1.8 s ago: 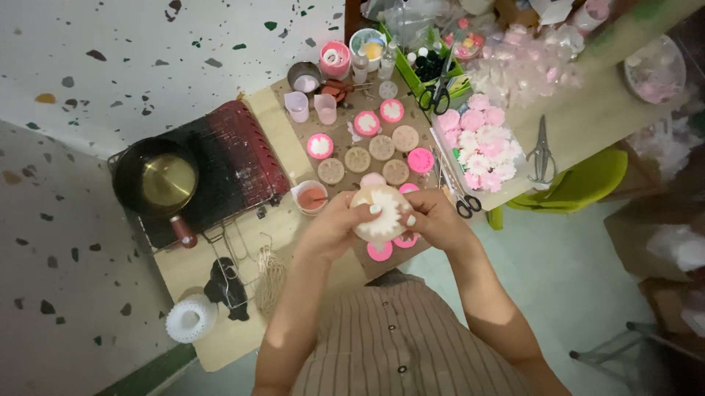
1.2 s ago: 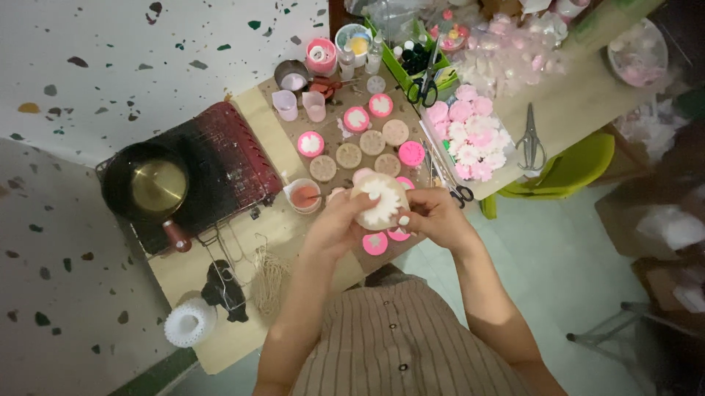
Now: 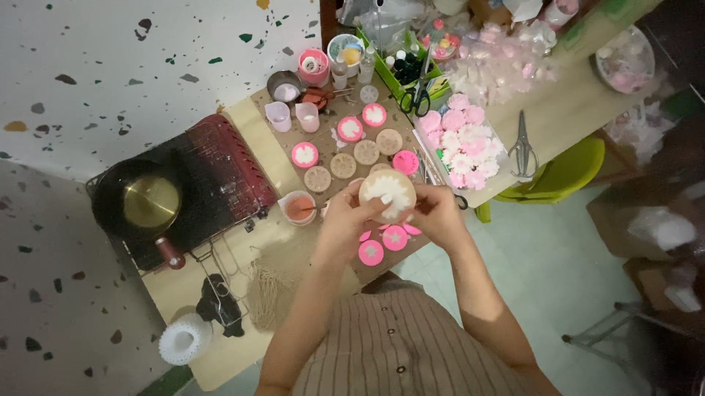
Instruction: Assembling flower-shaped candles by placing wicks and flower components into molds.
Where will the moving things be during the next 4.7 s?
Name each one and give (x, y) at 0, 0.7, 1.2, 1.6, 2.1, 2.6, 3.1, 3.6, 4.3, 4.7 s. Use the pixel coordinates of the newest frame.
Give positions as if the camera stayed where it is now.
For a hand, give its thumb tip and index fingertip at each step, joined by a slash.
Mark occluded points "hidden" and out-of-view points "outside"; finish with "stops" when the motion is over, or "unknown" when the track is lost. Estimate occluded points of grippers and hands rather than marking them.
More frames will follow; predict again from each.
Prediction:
beige silicone flower mold: (388, 196) (378, 205) (376, 209) (371, 203) (369, 206) (378, 195) (390, 201) (408, 196) (398, 198) (325, 208)
white wax flower: (388, 195) (378, 205) (377, 211) (373, 205) (368, 207) (380, 200) (394, 202) (428, 194) (446, 140) hidden
left hand: (383, 199)/(383, 184) (376, 202)/(378, 187) (370, 195)/(381, 194) (365, 190)/(372, 182) (358, 192)/(370, 188) (362, 186)/(373, 185) (369, 191)/(377, 195) (385, 191)/(393, 190) (374, 198)/(380, 194) (300, 215)/(309, 202)
right hand: (399, 215)/(400, 202) (399, 212)/(396, 206) (395, 228)/(390, 215) (384, 226)/(382, 217) (384, 228)/(379, 218) (378, 222)/(387, 183) (380, 220)/(400, 180) (418, 211)/(433, 176) (445, 136)/(451, 131) (415, 157)/(415, 151)

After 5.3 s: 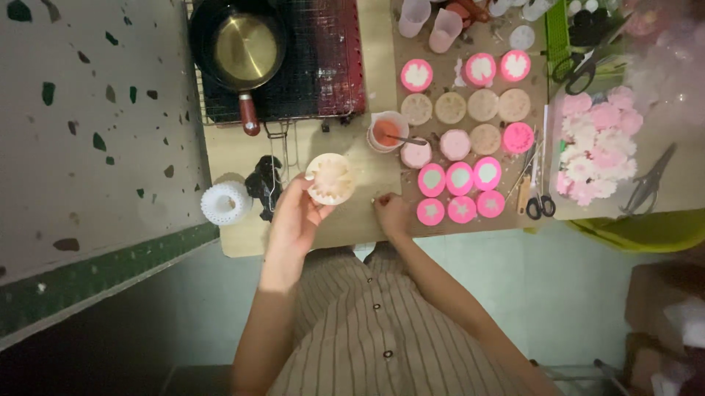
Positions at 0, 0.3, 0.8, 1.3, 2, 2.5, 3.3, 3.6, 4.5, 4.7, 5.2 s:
beige silicone flower mold: (329, 179) (335, 176) (332, 181) (338, 179) (351, 202) (357, 207) (378, 201) (409, 185) (452, 73) (449, 67) (446, 69)
short candle wick: hidden hidden hidden hidden (362, 211) (369, 211) (381, 209) (409, 193) hidden hidden hidden
left hand: (307, 180)/(317, 173) (313, 177)/(322, 168) (311, 183)/(316, 171) (320, 180)/(326, 174) (339, 201)/(345, 190) (352, 211)/(351, 201) (370, 203)/(371, 194) (392, 182)/(395, 178) (460, 159)/(457, 146) (436, 180)/(434, 169) (440, 179)/(439, 169)
right hand: (374, 200)/(380, 201) (372, 205)/(376, 206) (387, 185)/(389, 183) (389, 186)/(389, 181) (367, 218)/(380, 195) (367, 215)/(391, 195) (379, 210)/(398, 181) (412, 200)/(428, 172) (462, 66)/(463, 60) (456, 61)/(455, 58) (454, 62)/(454, 60)

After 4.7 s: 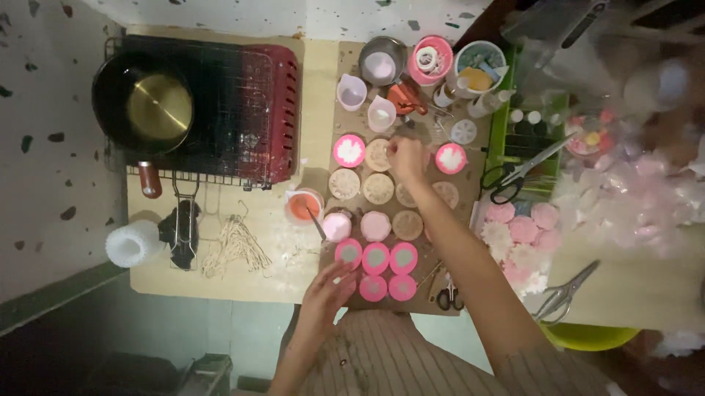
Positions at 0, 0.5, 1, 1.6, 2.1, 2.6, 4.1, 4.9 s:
beige silicone flower mold: (380, 154) (379, 154) (364, 156) stops
pink silicone flower mold: hidden hidden (412, 152) (370, 261) (336, 289) (304, 308) (316, 312) (308, 331)
white wax flower: hidden hidden (414, 151) (373, 260) (337, 285) (304, 306) (315, 313) (307, 332)
left hand: (334, 281)/(340, 263) (340, 279)/(346, 263) (338, 284)/(342, 287) (359, 268)/(369, 252) (323, 307)/(335, 285) (287, 318)/(311, 298) (306, 322)/(322, 305) (301, 352)/(321, 327)
right hand: (389, 148)/(390, 145) (390, 147)/(390, 144) (404, 166)/(425, 136) (377, 277)/(381, 233) (363, 278)/(361, 274) (337, 318)/(334, 312) (339, 328)/(336, 319) (338, 340)/(336, 329)

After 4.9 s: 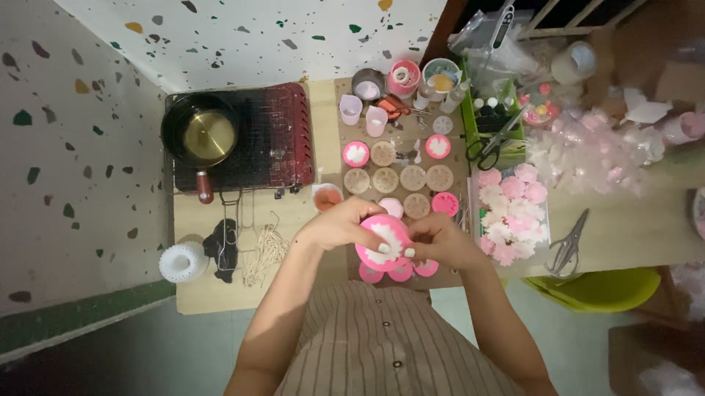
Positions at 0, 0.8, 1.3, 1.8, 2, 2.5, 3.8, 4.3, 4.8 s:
pink silicone flower mold: (383, 242) (386, 228) (394, 204) (392, 229) (393, 235) (397, 219) (408, 199) (415, 204) (418, 210)
white wax flower: (382, 243) (386, 230) (393, 203) (392, 229) (393, 235) (398, 221) (409, 203) (418, 207) (418, 213)
left hand: (383, 251)/(393, 234) (390, 242)/(399, 222) (395, 217)/(395, 201) (386, 238)/(395, 225) (383, 246)/(394, 228) (396, 229)/(406, 215) (401, 196)/(406, 191) (396, 192)/(406, 193) (396, 193)/(405, 198)
right hand: (405, 252)/(402, 248) (404, 238)/(401, 234) (404, 230)/(400, 217) (412, 240)/(407, 234) (415, 249)/(407, 243) (407, 233)/(408, 222) (430, 211)/(446, 189) (410, 227)/(430, 187) (411, 233)/(430, 193)

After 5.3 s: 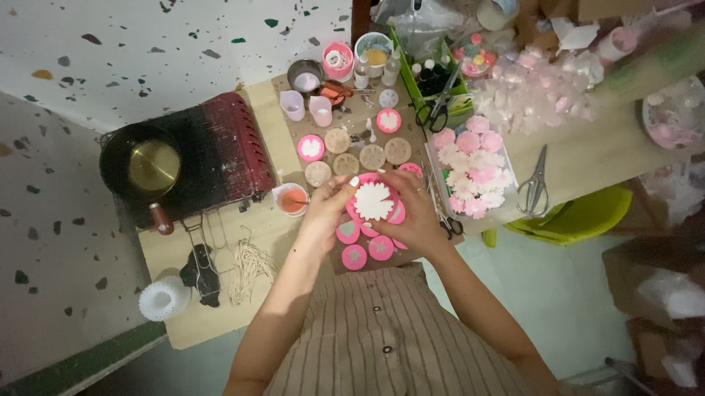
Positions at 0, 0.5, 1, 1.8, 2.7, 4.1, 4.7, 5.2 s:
pink silicone flower mold: (372, 199) (376, 208) (392, 215) (385, 191) (242, 240) (218, 254) (240, 222) (258, 217)
white wax flower: (372, 201) (376, 211) (401, 207) (474, 148) hidden hidden hidden hidden
short candle wick: hidden hidden hidden hidden hidden (315, 247) (248, 226) (265, 225)
left hand: (351, 182)/(356, 178) (360, 192)/(364, 191) (376, 202)/(379, 200) (377, 189)/(375, 180) (240, 239)/(238, 232) (207, 258)/(208, 254) (230, 227)/(235, 215) (250, 228)/(250, 212)
right hand: (372, 224)/(382, 176) (375, 230)/(383, 192) (393, 226)/(401, 190) (480, 140)/(485, 156) (329, 246)/(325, 242) (317, 244)/(314, 242) (259, 229)/(249, 221) (276, 229)/(269, 219)

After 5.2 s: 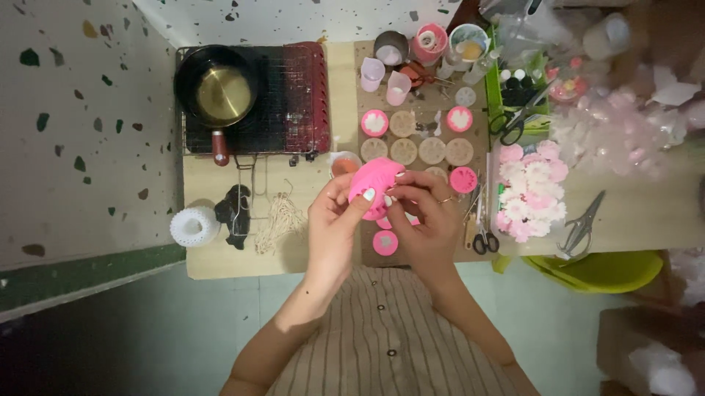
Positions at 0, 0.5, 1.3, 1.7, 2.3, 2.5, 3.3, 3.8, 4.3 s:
pink silicone flower mold: (377, 185) (378, 182) (384, 216) (439, 205) (469, 165) (471, 162) (463, 173) (463, 178) (449, 143)
short candle wick: (384, 195) (391, 192) (428, 208) (444, 214) hidden hidden hidden hidden hidden
left hand: (365, 193)/(365, 177) (375, 197)/(368, 179) (383, 238)/(376, 210) (429, 211)/(433, 201) (456, 172)/(454, 163) (451, 172)/(448, 165) (450, 181)/(448, 175) (459, 187)/(456, 179) (440, 162)/(435, 153)
right hand: (392, 202)/(392, 190) (388, 199)/(393, 186) (389, 227)/(392, 215) (451, 220)/(456, 210) (483, 166)/(489, 147) (485, 168)/(483, 148) (479, 176)/(481, 167) (472, 179)/(473, 175) (459, 137)/(458, 131)

